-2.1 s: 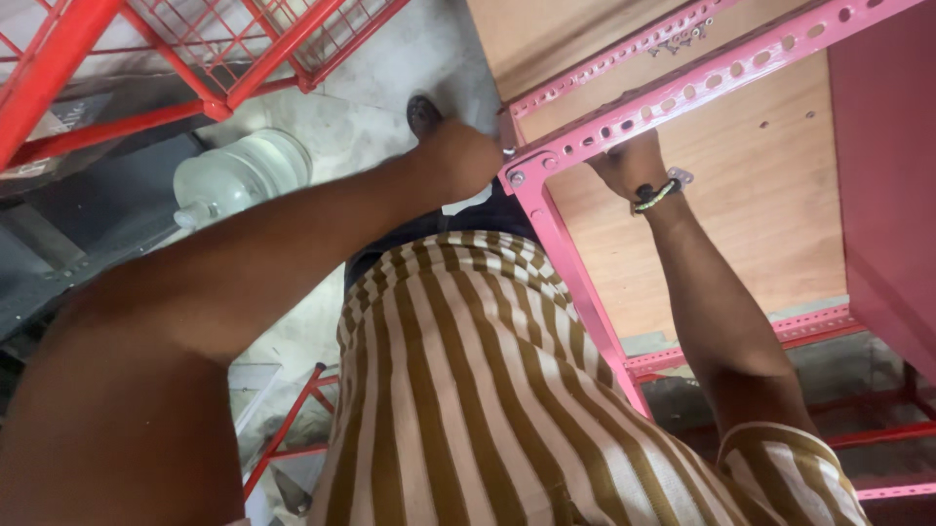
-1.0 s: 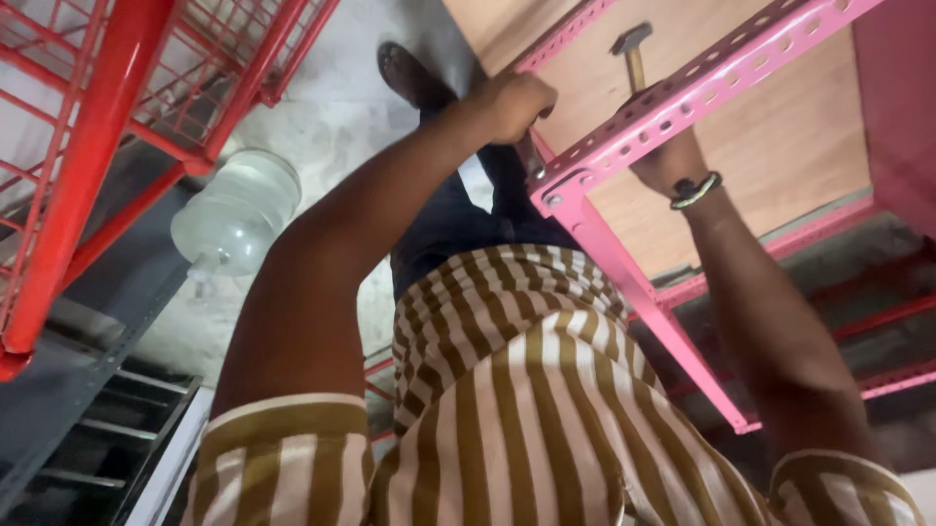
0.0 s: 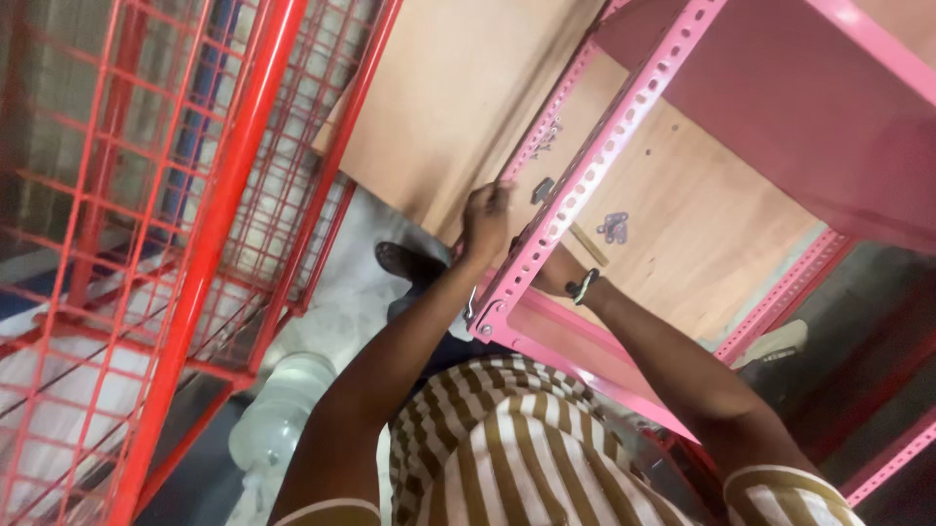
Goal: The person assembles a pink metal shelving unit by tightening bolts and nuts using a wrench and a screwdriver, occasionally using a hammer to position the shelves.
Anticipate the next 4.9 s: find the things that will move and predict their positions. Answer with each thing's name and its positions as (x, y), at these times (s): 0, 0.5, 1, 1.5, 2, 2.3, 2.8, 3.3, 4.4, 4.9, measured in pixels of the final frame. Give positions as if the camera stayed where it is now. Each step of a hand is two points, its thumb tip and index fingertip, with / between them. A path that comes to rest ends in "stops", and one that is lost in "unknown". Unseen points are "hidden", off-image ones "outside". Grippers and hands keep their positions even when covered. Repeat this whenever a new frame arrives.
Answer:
long silver ring spanner: (472, 297) (475, 257) (476, 264) (476, 269) hidden hidden hidden (486, 343) (449, 295) (468, 297)
left hand: (505, 185)/(512, 187) (555, 216)/(535, 208) (459, 175)/(451, 201) (494, 163)/(495, 191) (500, 177)/(507, 204) (508, 173)/(511, 195) (537, 257)/(535, 290) (523, 367)/(495, 366) (434, 226)/(430, 225) (491, 177)/(495, 197)
right hand: (513, 272)/(509, 255) (513, 273)/(508, 260) (517, 277)/(511, 270) (520, 273)/(515, 256) (512, 262)/(511, 258) (509, 254)/(506, 251) (517, 266)/(517, 258) (530, 258)/(528, 250) (513, 258)/(506, 229) (510, 265)/(510, 230)

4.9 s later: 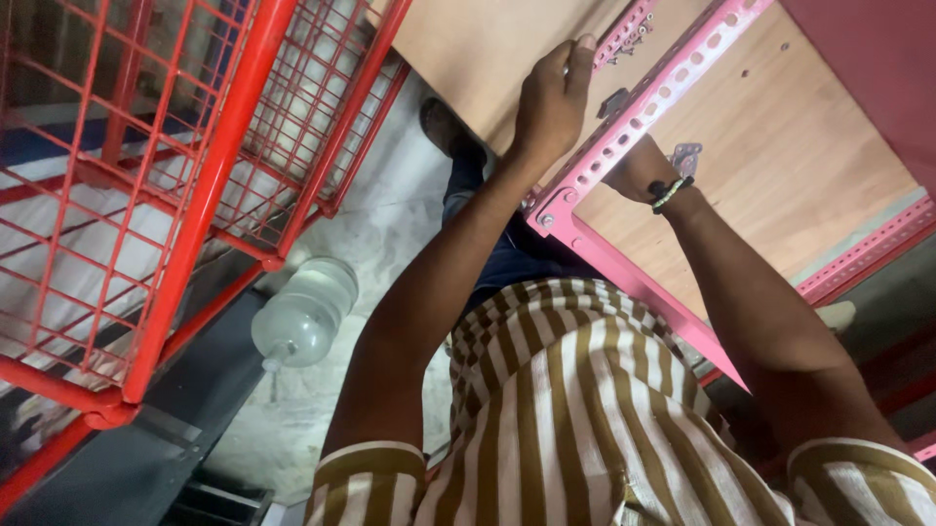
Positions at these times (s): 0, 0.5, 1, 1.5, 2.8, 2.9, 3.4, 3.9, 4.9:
long silver ring spanner: (532, 196) (538, 203) (545, 212) (553, 222) (507, 212) (504, 211) (502, 190) (512, 178) (493, 123)
left hand: (587, 39)/(584, 71) (600, 34)/(598, 62) (620, 72)/(614, 101) (543, 258)/(525, 267) (485, 253)/(505, 226) (483, 248)/(505, 232) (472, 222)/(477, 230) (498, 187)/(492, 177) (521, 191)/(494, 192)
right hand: (583, 166)/(590, 122) (578, 170)/(584, 134) (582, 158)/(583, 126) (586, 160)/(588, 130) (591, 147)/(592, 111) (592, 145)/(593, 111) (591, 147)/(591, 117) (588, 168)/(596, 128) (584, 174)/(580, 161)

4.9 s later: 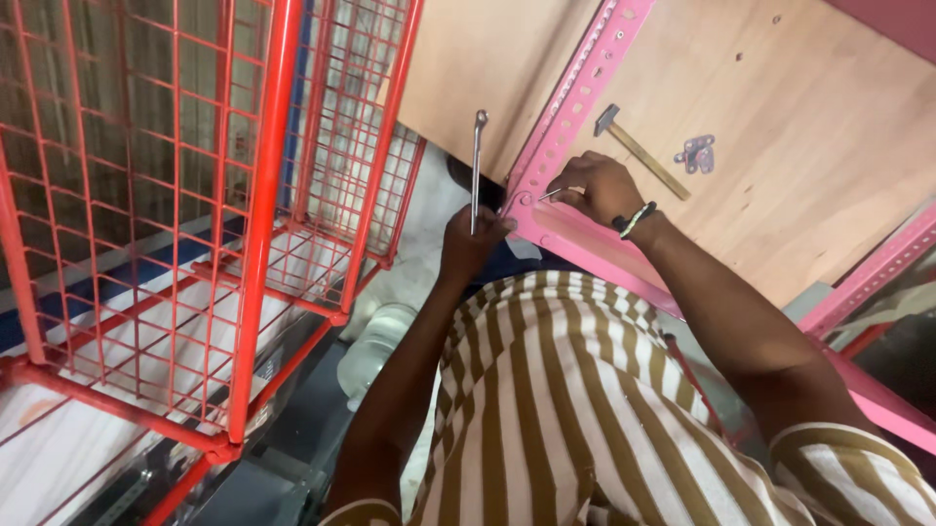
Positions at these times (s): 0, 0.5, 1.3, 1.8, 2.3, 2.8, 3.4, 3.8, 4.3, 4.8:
long silver ring spanner: (477, 172) (480, 155) (465, 203) (469, 207) (438, 130) (498, 211) (498, 226) (488, 219) (435, 156) (469, 224)
small silver open-end wrench: (556, 193) (549, 201) (585, 188) (566, 160) (579, 127) (553, 131) (551, 125) (553, 125) (545, 129) (549, 185)
left hand: (511, 226)/(490, 230) (502, 204)/(486, 209) (448, 249)/(462, 236) (474, 245)/(487, 255) (462, 177)/(472, 174) (471, 183)/(480, 191) (465, 197)/(477, 211) (461, 195)/(473, 204) (458, 194)/(469, 201) (472, 264)/(489, 260)
right hand: (558, 203)/(552, 193) (554, 205)/(554, 198) (618, 205)/(614, 203) (605, 160)/(592, 161) (608, 133)/(595, 126) (583, 150)/(572, 137) (578, 138)/(565, 131) (580, 139)/(572, 135) (567, 134)/(560, 132) (579, 177)/(565, 176)

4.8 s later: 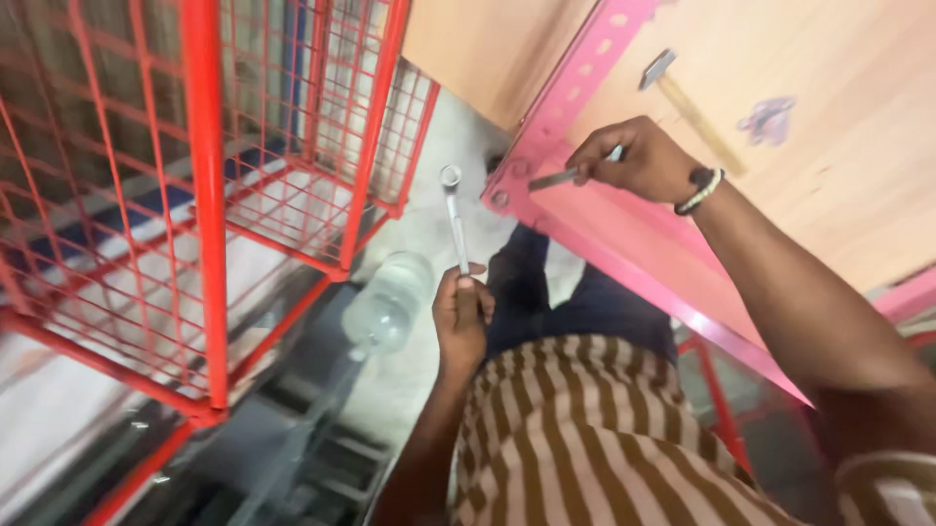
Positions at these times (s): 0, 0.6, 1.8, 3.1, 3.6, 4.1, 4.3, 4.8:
long silver ring spanner: (456, 226) (487, 267) (539, 183) (476, 215) (472, 243) (468, 271) hidden hidden
small silver open-end wrench: (556, 178) (579, 182) (572, 192) (559, 190) (550, 195) (554, 190) (566, 189) (577, 189)
left hand: (457, 276)/(479, 268) (464, 305)/(470, 296) (592, 103)/(585, 80) (500, 215)/(485, 207) (486, 216)/(473, 205) (467, 231)/(455, 216) (472, 239)/(461, 228) (484, 240)/(468, 216)
right hand: (593, 171)/(576, 169) (611, 176)/(593, 178) (603, 178)/(584, 183) (589, 182)/(574, 182) (578, 190)/(567, 188) (601, 185)/(585, 180) (608, 197)/(589, 192) (618, 216)/(603, 202)

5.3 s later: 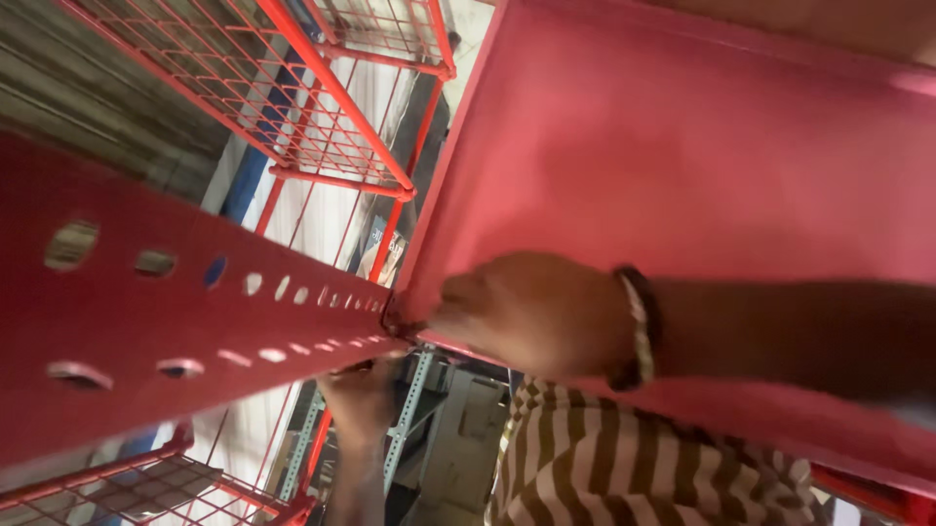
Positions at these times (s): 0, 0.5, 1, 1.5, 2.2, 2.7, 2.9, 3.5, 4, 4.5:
long silver ring spanner: hidden hidden hidden (417, 366) (521, 346) (463, 373) (432, 380) (443, 342) (386, 278) (504, 507)
small silver open-end wrench: (417, 327) (415, 315) (411, 328) (435, 329) (480, 264) (483, 266) (481, 267) (472, 274) (476, 298) (476, 298)
left hand: (401, 338)/(390, 332) (392, 328)/(378, 320) (395, 325)/(381, 315) (404, 334)/(385, 319) (514, 371)/(519, 355) (479, 391)/(480, 377) (455, 400)/(466, 386) (451, 361)/(479, 353) (338, 275)/(318, 261) (443, 474)/(433, 461)
right hand: (454, 344)/(435, 331) (454, 319)/(437, 310) (424, 313)/(434, 307) (448, 323)/(456, 313) (499, 265)/(495, 262) (502, 268)/(499, 263) (496, 269)/(495, 262) (485, 277)/(488, 268) (485, 303)/(488, 293) (479, 326)/(480, 315)

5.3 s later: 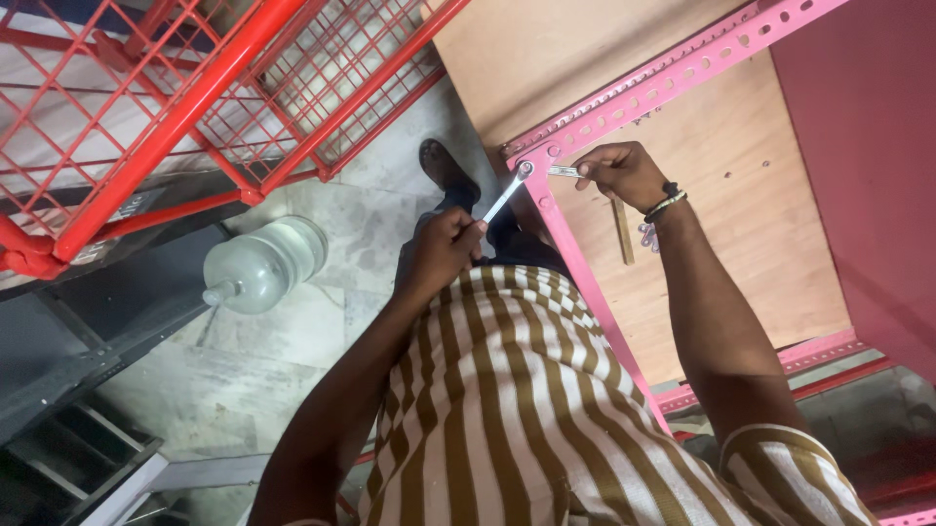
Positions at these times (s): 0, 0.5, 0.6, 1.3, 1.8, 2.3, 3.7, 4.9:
long silver ring spanner: (503, 199) (484, 180) (479, 167) (559, 133) (457, 109) (454, 120) (450, 131) (478, 242)
small silver open-end wrench: (565, 172) (563, 177) (558, 179) (556, 193) (554, 176) (570, 169) (563, 163) (565, 204)
left hand: (485, 223)/(477, 236) (455, 184)/(441, 190) (451, 161)/(439, 156) (503, 148)/(506, 145) (479, 165)/(463, 155) (470, 182)/(467, 163) (465, 193)/(469, 172) (455, 269)/(462, 284)
right hand: (585, 169)/(578, 172) (581, 176)/(573, 177) (580, 179)/(572, 181) (590, 195)/(580, 196) (585, 192)/(572, 185) (589, 183)/(574, 181) (572, 155)/(559, 149) (566, 198)/(567, 183)

